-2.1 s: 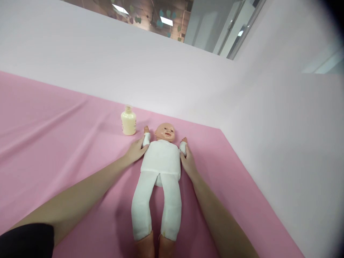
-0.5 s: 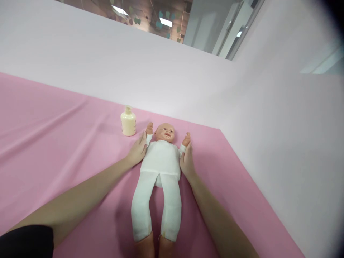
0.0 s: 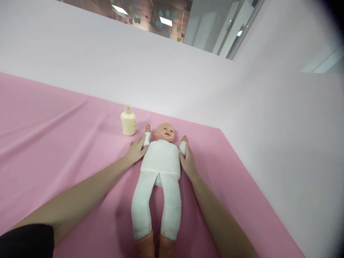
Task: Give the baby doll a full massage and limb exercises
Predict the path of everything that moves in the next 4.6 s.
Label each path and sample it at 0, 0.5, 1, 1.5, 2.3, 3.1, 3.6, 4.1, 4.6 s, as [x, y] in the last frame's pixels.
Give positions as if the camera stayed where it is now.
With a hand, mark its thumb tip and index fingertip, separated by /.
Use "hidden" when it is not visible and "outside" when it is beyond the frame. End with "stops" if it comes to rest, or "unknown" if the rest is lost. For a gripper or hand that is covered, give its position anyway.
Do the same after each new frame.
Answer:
left hand: [147, 144]/[147, 134] [147, 145]/[147, 137] [150, 146]/[145, 130] [155, 155]/[153, 150] [148, 144]/[146, 133] [149, 144]/[144, 130] [155, 155]/[154, 148] [154, 154]/[153, 148] [149, 145]/[143, 131]
right hand: [181, 153]/[186, 141] [181, 152]/[186, 144] [179, 153]/[190, 141] [174, 159]/[175, 154] [181, 152]/[187, 141] [182, 153]/[189, 141] [176, 155]/[183, 144] [175, 159]/[177, 153] [181, 152]/[189, 141]

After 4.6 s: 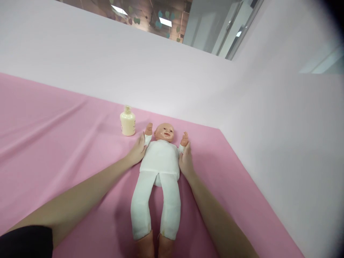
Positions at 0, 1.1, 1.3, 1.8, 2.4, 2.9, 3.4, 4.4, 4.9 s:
left hand: [148, 145]/[143, 131] [149, 145]/[145, 131] [152, 151]/[150, 136] [154, 159]/[154, 151] [148, 144]/[142, 130] [147, 145]/[146, 136] [148, 145]/[142, 131] [148, 144]/[144, 131] [146, 145]/[145, 135]
right hand: [180, 152]/[189, 141] [180, 153]/[189, 142] [179, 155]/[189, 143] [171, 165]/[177, 159] [180, 152]/[189, 141] [181, 152]/[183, 144] [180, 152]/[190, 142] [180, 152]/[189, 141] [181, 152]/[186, 142]

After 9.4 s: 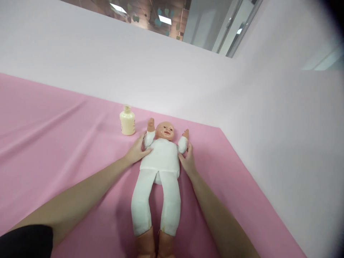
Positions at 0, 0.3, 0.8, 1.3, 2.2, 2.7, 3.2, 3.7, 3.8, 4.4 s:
right hand: [179, 152]/[188, 140] [176, 156]/[180, 147] [178, 152]/[183, 141] [181, 150]/[186, 139] [179, 153]/[186, 141] [177, 154]/[181, 143] [181, 151]/[189, 141] [182, 150]/[185, 142] [182, 150]/[185, 142] [181, 152]/[189, 140]

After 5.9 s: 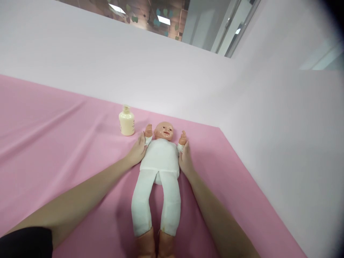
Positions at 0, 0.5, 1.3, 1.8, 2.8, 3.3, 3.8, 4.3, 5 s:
left hand: [148, 145]/[143, 131] [146, 145]/[146, 133] [151, 148]/[147, 132] [145, 142]/[144, 137] [120, 131]/[122, 133] [122, 131]/[125, 131] [135, 134]/[133, 131] [154, 155]/[159, 146] [133, 133]/[130, 128]
right hand: [180, 151]/[188, 140] [180, 152]/[183, 141] [177, 154]/[186, 141] [185, 150]/[192, 141] [189, 167]/[202, 157] [178, 214]/[171, 210] [185, 230]/[167, 219] [182, 168]/[173, 172] [181, 230]/[160, 215]

